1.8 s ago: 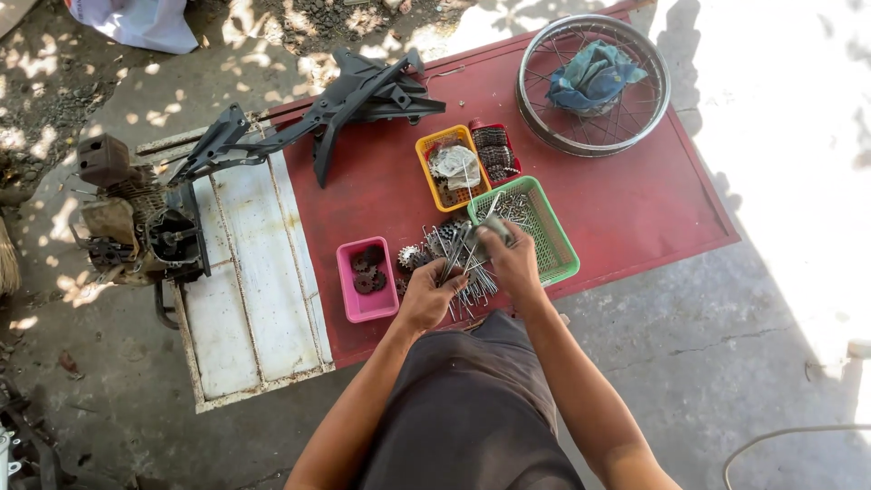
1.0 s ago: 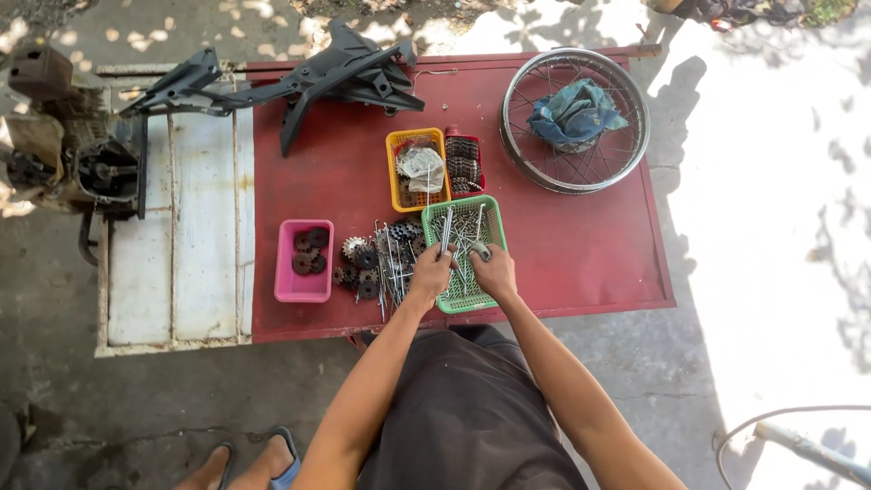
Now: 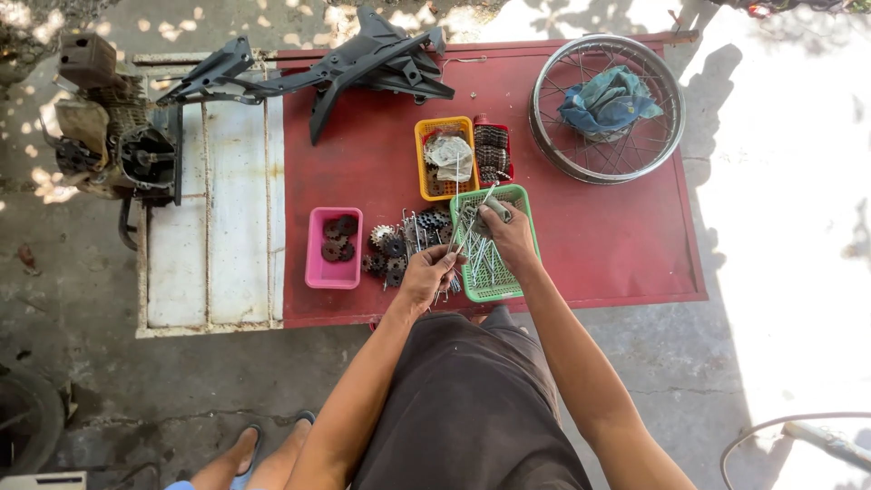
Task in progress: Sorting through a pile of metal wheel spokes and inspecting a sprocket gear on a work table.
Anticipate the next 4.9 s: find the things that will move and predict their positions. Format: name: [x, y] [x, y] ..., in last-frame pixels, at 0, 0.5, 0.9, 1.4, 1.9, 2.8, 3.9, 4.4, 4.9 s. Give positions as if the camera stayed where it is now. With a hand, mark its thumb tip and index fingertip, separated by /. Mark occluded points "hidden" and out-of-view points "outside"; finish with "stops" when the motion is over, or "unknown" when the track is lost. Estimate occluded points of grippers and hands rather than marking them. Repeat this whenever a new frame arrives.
grey-green cleaning rag: [494, 210] [426, 236] [435, 243] [492, 202] [457, 252] [465, 255] [475, 238] [461, 257] [454, 243]
metal wheel spoke: [453, 231] [412, 212] [419, 220] [453, 243] [440, 233] [440, 244] [437, 258] [424, 251] [425, 224]
metal wheel spoke: [474, 222] [431, 214] [446, 217] [472, 239] [473, 219] [477, 229] [470, 239] [478, 233] [468, 214]
left hand: [453, 253]/[460, 250] [421, 244]/[419, 241] [439, 248]/[430, 255] [461, 270]/[465, 268] [457, 262]/[451, 266] [457, 283]/[454, 279] [448, 279]/[453, 280] [444, 276]/[444, 275] [456, 263]/[448, 258]
right hand: [480, 206]/[481, 207] [438, 224]/[431, 211] [423, 243]/[427, 236] [488, 194]/[481, 195] [451, 255]/[446, 247] [459, 253]/[454, 254] [475, 231]/[468, 234] [455, 252]/[450, 254] [448, 240]/[441, 245]

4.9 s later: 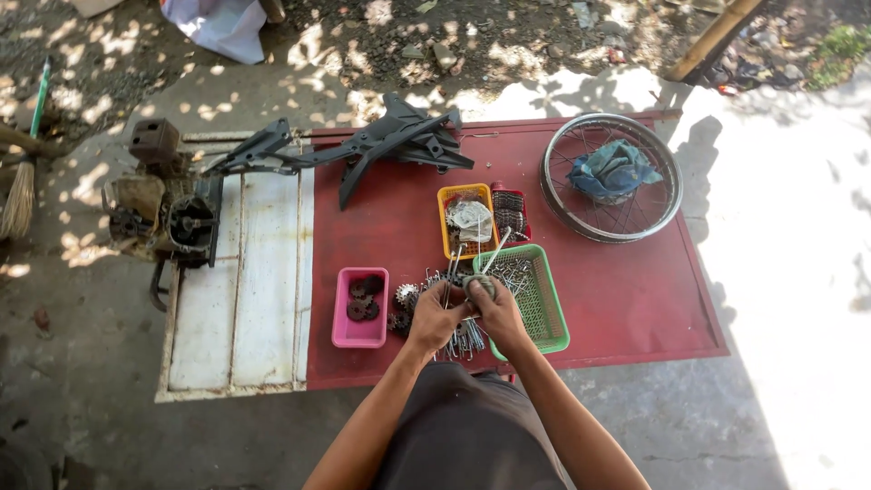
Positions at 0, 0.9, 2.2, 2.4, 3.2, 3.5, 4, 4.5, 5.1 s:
grey-green cleaning rag: [479, 286] [493, 263] [510, 227] [501, 237] [504, 265] [510, 279] [520, 288] [503, 264] [494, 249]
metal wheel spoke: [452, 269] [461, 277] [458, 272] [453, 270] [473, 267] [470, 278] [483, 262] [481, 257] [470, 255]
metal wheel spoke: [491, 259] [492, 257] [485, 263] [487, 251] [509, 244] [514, 253] hidden hidden hidden
metal wheel spoke: hidden hidden hidden hidden hidden hidden [486, 260] [500, 249] [487, 246]
left hand: [483, 304]/[475, 300] [476, 296]/[481, 300] [464, 295]/[473, 298] [476, 291]/[475, 291] [488, 291]/[494, 297] [476, 295]/[483, 297] [487, 286]/[492, 278] [491, 280]/[491, 278] [466, 274]/[471, 275]
right hand: [474, 283]/[467, 289] [487, 262]/[482, 263] [510, 220]/[503, 226] [500, 230]/[492, 236] [501, 261]/[495, 264] [500, 276]/[507, 290] [515, 286]/[523, 288] [495, 263]/[493, 262] [488, 241]/[484, 245]

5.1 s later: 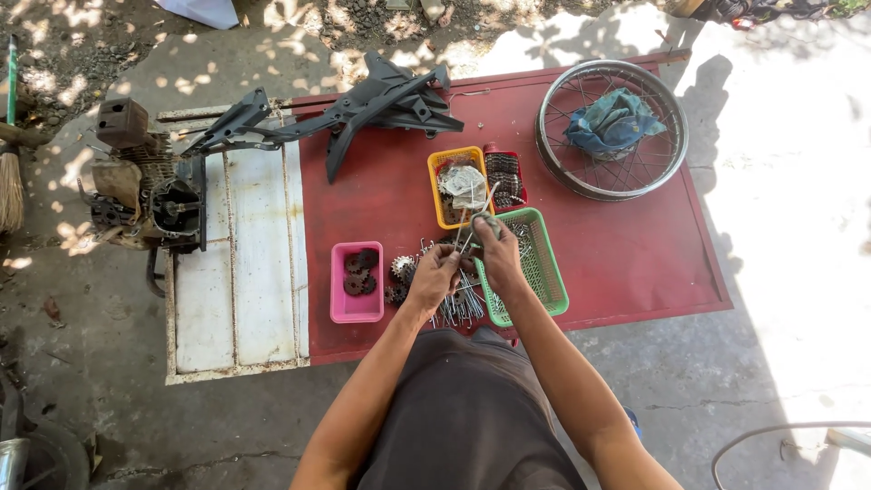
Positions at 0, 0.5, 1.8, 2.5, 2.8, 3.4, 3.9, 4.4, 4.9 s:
grey-green cleaning rag: [483, 225] [464, 247] [467, 257] [457, 250] [450, 256] [476, 218] [437, 256] [481, 208] [450, 250]
metal wheel spoke: [459, 233] [452, 231] [450, 250] [421, 258] [427, 248] [421, 254] [409, 239] [428, 252] [422, 238]
metal wheel spoke: [476, 222] [485, 213] [478, 228] [458, 229] [455, 228] [447, 252] [443, 221] [453, 245] [450, 220]
left hand: [455, 253]/[461, 252] [460, 250]/[457, 252] [458, 279]/[455, 274] [446, 279]/[441, 277] [449, 274]/[444, 274] [428, 281]/[434, 278] [438, 269]/[431, 268] [436, 284]/[440, 283] [451, 272]/[445, 270]
right hand: [477, 218]/[473, 221] [457, 247]/[455, 243] [460, 254]/[459, 253] [445, 249]/[445, 249] [441, 256]/[441, 255] [465, 209]/[464, 212] [423, 259]/[424, 251] [472, 200]/[471, 199] [438, 251]/[439, 248]

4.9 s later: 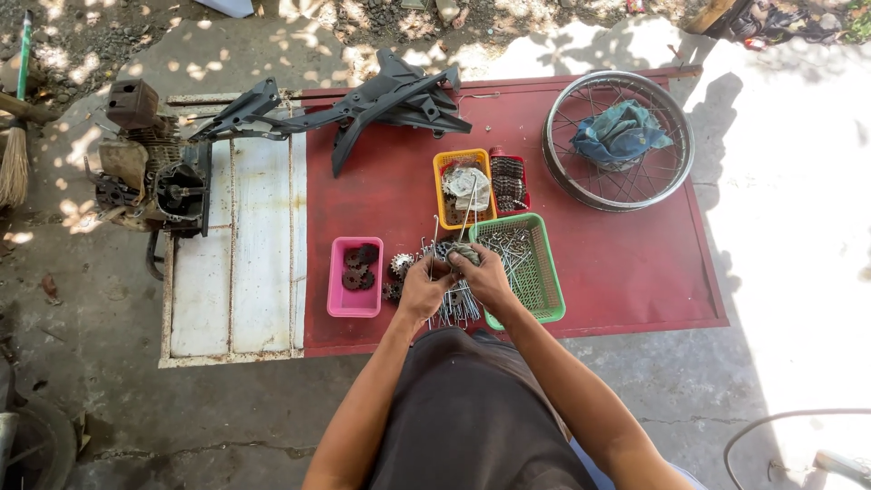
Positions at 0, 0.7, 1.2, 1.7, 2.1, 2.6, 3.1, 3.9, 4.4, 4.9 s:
grey-green cleaning rag: [463, 255] [476, 243] [502, 268] [512, 270] [469, 257] [461, 235] [462, 252] [458, 249] [430, 276] [491, 263]
metal wheel spoke: [434, 241] [439, 250] [462, 253] [461, 246] [471, 238] [449, 256] [464, 245] [458, 244] [447, 246] [471, 282]
metal wheel spoke: [464, 225] [471, 243] [506, 234] hidden hidden hidden hidden hidden hidden hidden
left hand: [462, 276]/[456, 274] [458, 278]/[453, 280] [463, 274]/[476, 275] [464, 274]/[472, 265] [459, 277]/[468, 274] [429, 281]/[427, 280] [437, 286]/[441, 282] [443, 287]/[446, 287] [417, 291]/[421, 291] [443, 318]/[442, 314]
right hand: [451, 255]/[451, 252] [470, 238]/[467, 236] [490, 272]/[497, 273] [502, 269]/[509, 274] [458, 256]/[460, 261] [451, 227]/[450, 232] [448, 246]/[448, 250] [444, 246]/[446, 246] [420, 275]/[420, 275] [482, 253]/[479, 256]

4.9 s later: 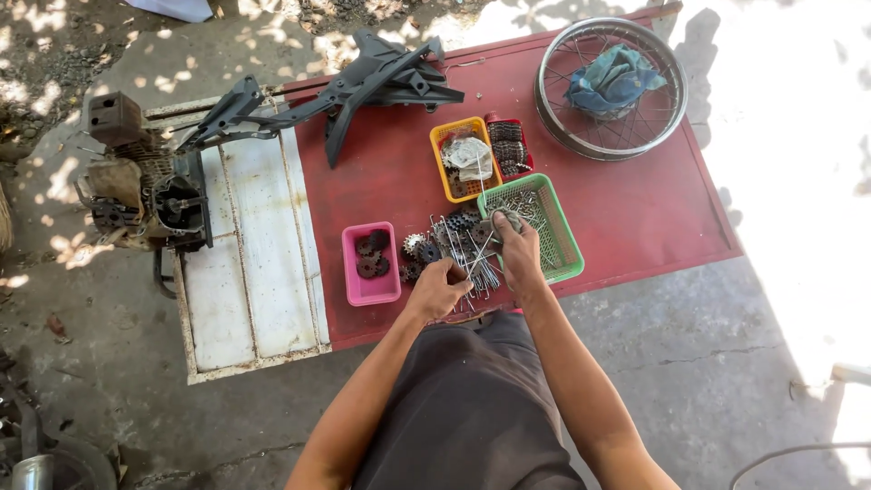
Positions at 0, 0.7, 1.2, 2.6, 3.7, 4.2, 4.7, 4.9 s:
grey-green cleaning rag: [506, 222] [550, 201] [505, 238] [530, 249] hidden [452, 239] [465, 221] [479, 211]
black sprocket gear: hidden hidden hidden hidden [431, 270] [423, 242] [437, 230] [448, 222]
metal wheel spoke: [482, 250] [526, 237] [492, 215] [454, 175] stops
left hand: [466, 284]/[465, 281] [528, 274]/[536, 274] [501, 257]/[497, 263] [495, 265]/[484, 265] [426, 270]/[426, 272] [429, 240]/[431, 238] [443, 233]/[441, 231] [453, 224]/[455, 220]
right hand: [496, 214]/[494, 218] [539, 198]/[537, 199] [494, 240]/[497, 246] [522, 247]/[530, 254] [444, 258]/[451, 256] [437, 242]/[442, 239] [457, 216]/[452, 212] [471, 211]/[460, 204]

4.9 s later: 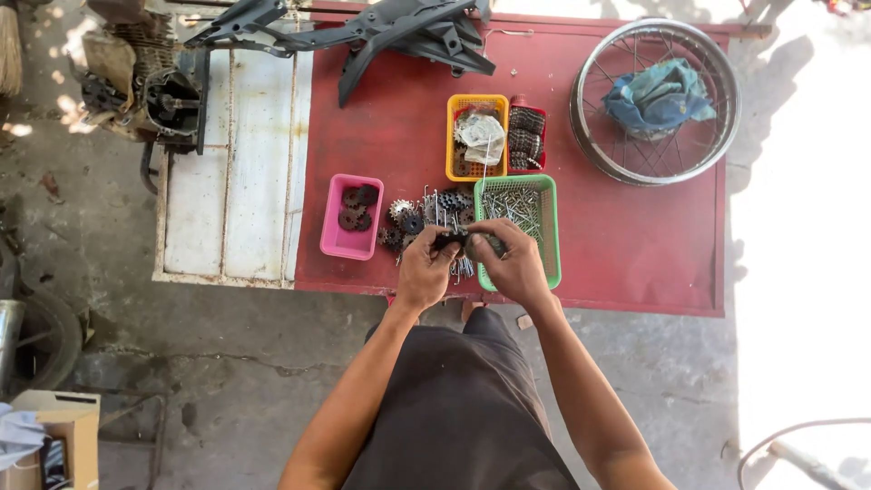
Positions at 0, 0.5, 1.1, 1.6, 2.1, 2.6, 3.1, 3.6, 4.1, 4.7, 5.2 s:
grey-green cleaning rag: [485, 245] [495, 242] [466, 248] [489, 251] [477, 249] [465, 264] [461, 270] [483, 261] [477, 269] stops
black sprocket gear: [450, 241] [458, 243] [430, 237] [435, 254] [438, 263] [426, 272] [421, 269] [444, 265] [442, 284] [448, 279] [443, 276]
left hand: [455, 244]/[458, 241] [468, 245]/[469, 247] [441, 242]/[441, 240] [445, 257]/[445, 255] [451, 265]/[449, 259] [437, 277]/[433, 274] [433, 279]/[428, 273] [454, 278]/[448, 278] [453, 286]/[449, 286] stops
right hand: [476, 241]/[466, 231] [482, 247]/[479, 235] [451, 247]/[452, 237] [491, 235]/[483, 231] [461, 248]/[460, 242] [452, 260]/[450, 255] [447, 267]/[447, 257] [478, 253]/[472, 247] [466, 267]/[462, 261] stops

